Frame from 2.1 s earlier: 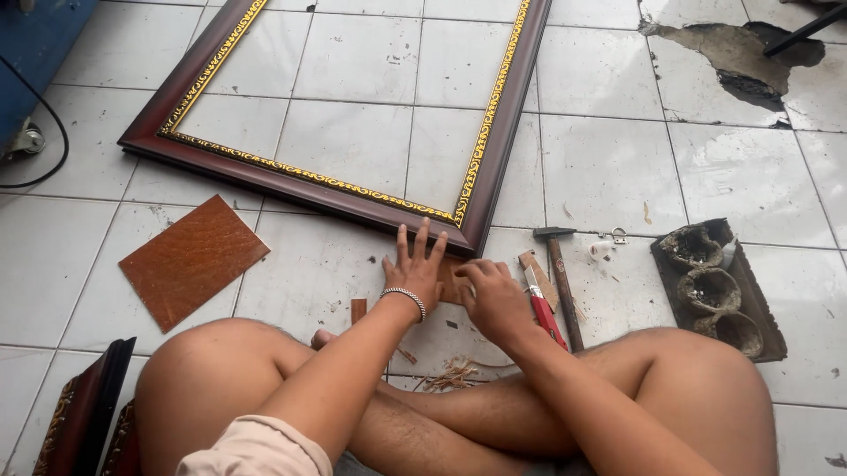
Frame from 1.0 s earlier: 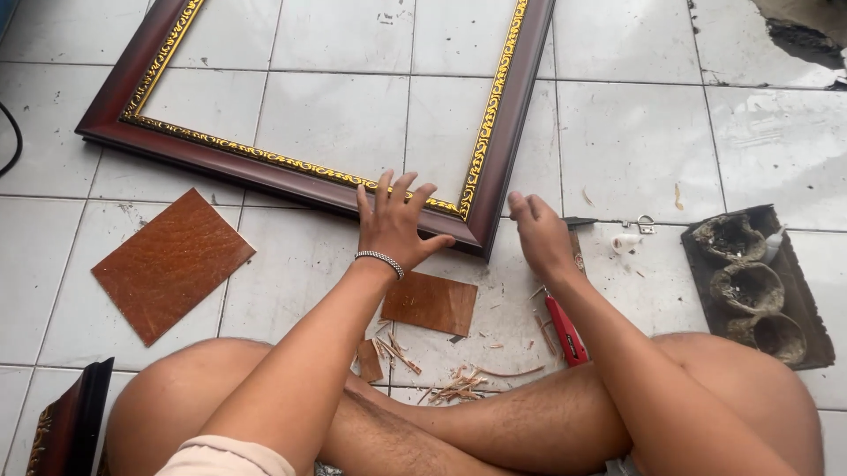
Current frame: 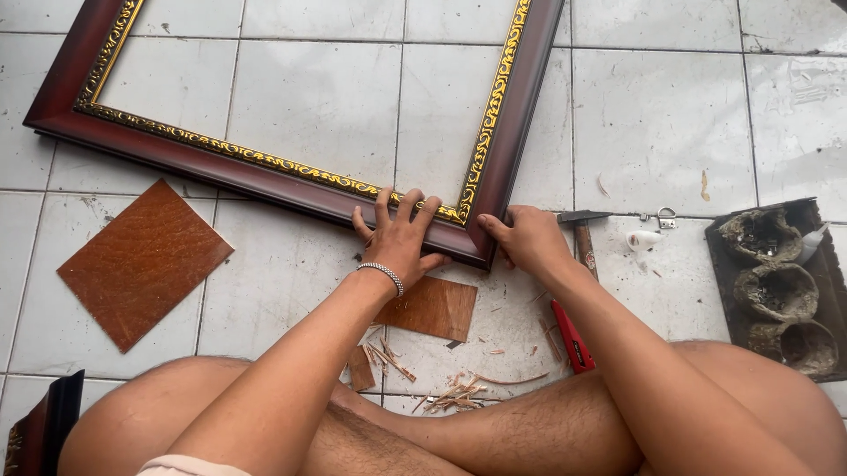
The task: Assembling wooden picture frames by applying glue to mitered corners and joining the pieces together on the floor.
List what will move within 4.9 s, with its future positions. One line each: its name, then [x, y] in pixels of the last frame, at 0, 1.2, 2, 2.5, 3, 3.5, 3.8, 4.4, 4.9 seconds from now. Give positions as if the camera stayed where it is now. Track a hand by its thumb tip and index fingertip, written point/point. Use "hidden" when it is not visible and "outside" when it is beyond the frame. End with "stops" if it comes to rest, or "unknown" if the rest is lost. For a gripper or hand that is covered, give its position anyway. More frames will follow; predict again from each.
left hand: [443, 259]/[438, 205] [442, 260]/[435, 205] [449, 267]/[441, 207] [476, 276]/[446, 208] [481, 276]/[446, 209] [471, 276]/[445, 209] [462, 269]/[440, 203] [456, 269]/[436, 207] [484, 278]/[446, 207]
right hand: [483, 216]/[500, 243] [485, 217]/[500, 239] [485, 208]/[498, 250] [488, 207]/[495, 244] [486, 213]/[496, 243] [498, 273]/[508, 277] [499, 206]/[503, 243] [487, 219]/[502, 242] [486, 219]/[501, 241]

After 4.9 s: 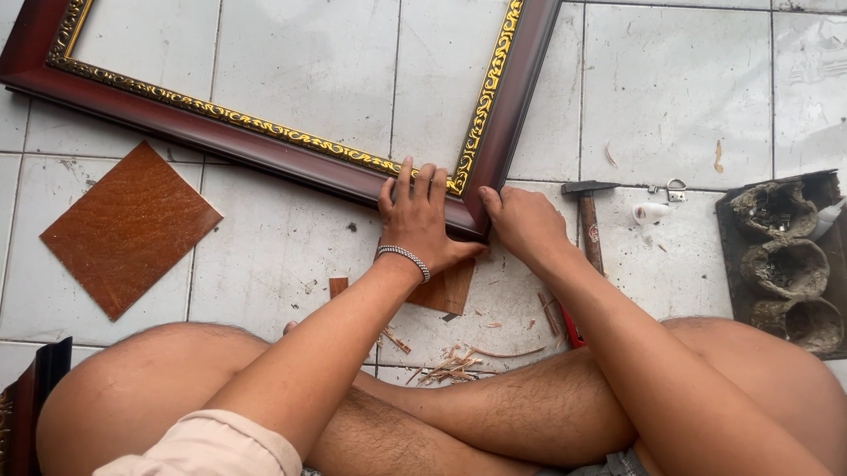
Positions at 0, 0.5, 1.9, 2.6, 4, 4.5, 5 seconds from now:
dark red picture frame with gold trim: [262, 147] [256, 147] [259, 157] [257, 153] [216, 218] [216, 218] [235, 163]
small brown plywood piece: [437, 286] [437, 286] [444, 272] [494, 209] [501, 194] stops
small white glue bottle: [648, 212] [648, 212] [648, 212] [648, 212] [479, 301] [554, 251] [562, 162]
left hand: [482, 249]/[444, 174] [462, 246]/[452, 175] [467, 247]/[499, 199] [459, 248]/[492, 201] [463, 366]/[474, 316] [431, 277]/[434, 241] [425, 243]/[429, 195]
right hand: [486, 187]/[502, 211] [487, 186]/[503, 214] [487, 290]/[498, 276] [523, 234]/[523, 214] [489, 328]/[496, 309] [547, 265]/[559, 243] [560, 174]/[565, 151]

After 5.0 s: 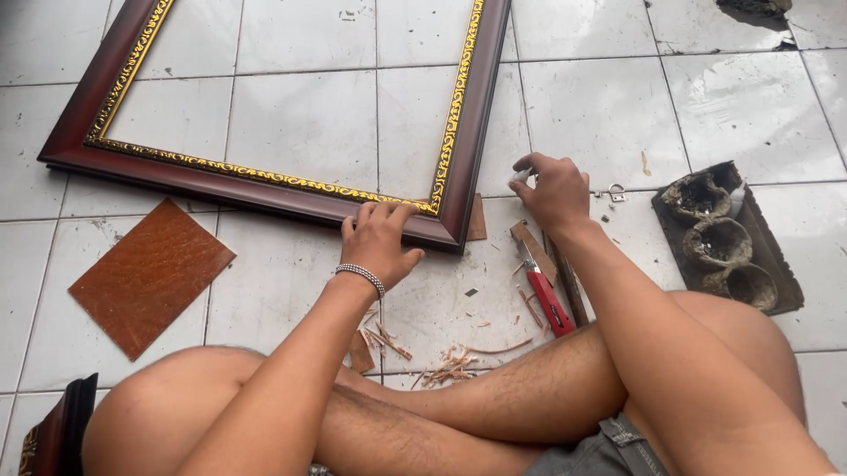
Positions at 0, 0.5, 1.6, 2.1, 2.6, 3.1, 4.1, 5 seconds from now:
dark red picture frame with gold trim: [258, 193] [266, 184] [263, 186] [268, 188] [275, 186] [273, 186] [265, 194] [266, 195]
left hand: [416, 253]/[415, 213] [416, 261]/[413, 202] [429, 254]/[422, 203] [435, 251]/[426, 203] [436, 251]/[427, 203] [437, 250]/[428, 202] [402, 265]/[380, 242] [449, 262]/[429, 201]
right hand: [521, 186]/[521, 168] [510, 186]/[524, 148] [453, 206]/[477, 219] [459, 198]/[466, 232] [453, 208]/[465, 232] [463, 213]/[469, 252] [494, 224]/[488, 194] [481, 215]/[485, 220]

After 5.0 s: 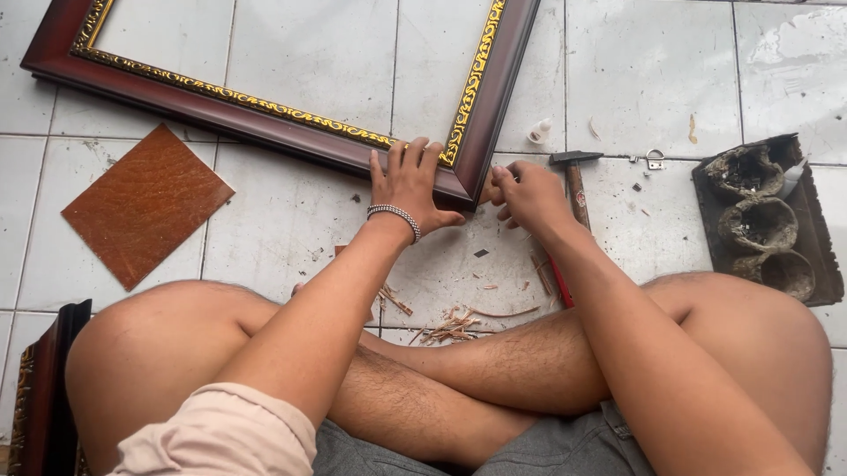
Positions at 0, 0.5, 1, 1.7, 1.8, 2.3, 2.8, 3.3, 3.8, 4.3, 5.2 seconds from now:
dark red picture frame with gold trim: [258, 126] [263, 117] [264, 123] [266, 123] [268, 122] [267, 121] [249, 98] [248, 94] [232, 78] [231, 85] [241, 106]
small brown plywood piece: [488, 189] [435, 180] [435, 180] [435, 180] [435, 180] [435, 180] [435, 180] [435, 180] [435, 180] [444, 176] [436, 207]
left hand: [456, 220]/[440, 151] [450, 205]/[446, 149] [449, 210]/[443, 152] [443, 209]/[441, 141] [433, 208]/[430, 138] [434, 207]/[438, 153] [409, 182]/[417, 123] [415, 171]/[422, 119] [401, 150]/[398, 112] [462, 238]/[437, 182] [408, 195]/[404, 133]
right hand: [496, 171]/[500, 178] [472, 168]/[491, 197] [471, 167]/[487, 199] [478, 149]/[495, 183] [477, 148]/[494, 180] stops

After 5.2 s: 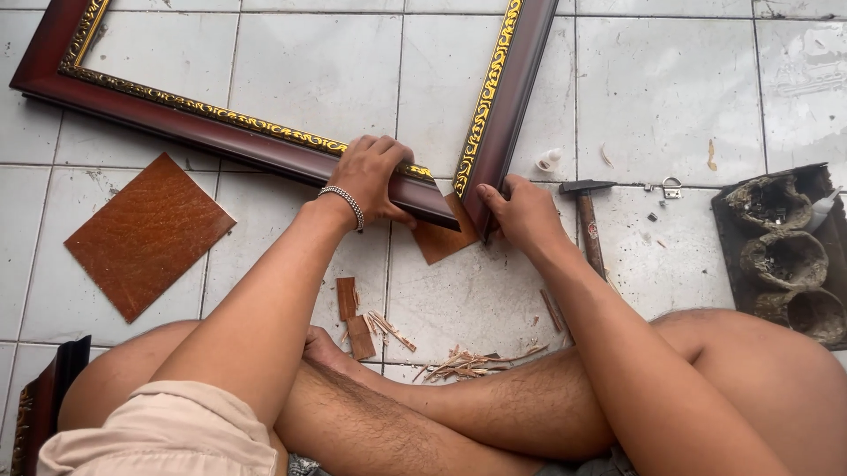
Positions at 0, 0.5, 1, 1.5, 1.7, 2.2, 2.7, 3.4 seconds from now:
dark red picture frame with gold trim: [241, 143] [260, 160] stops
left hand: [413, 227]/[409, 163] [433, 243]/[436, 183] [445, 244]/[439, 188] [457, 249]/[450, 195] [456, 248]/[450, 194] [455, 247]/[450, 193] [472, 253]/[508, 183] [466, 248]/[505, 199]
right hand: [482, 187]/[499, 208] [476, 189]/[493, 210] [480, 195]/[494, 217] [480, 197]/[500, 225] [480, 197]/[499, 232] [481, 198]/[500, 229] [490, 222]/[492, 246] [501, 219]/[485, 263]

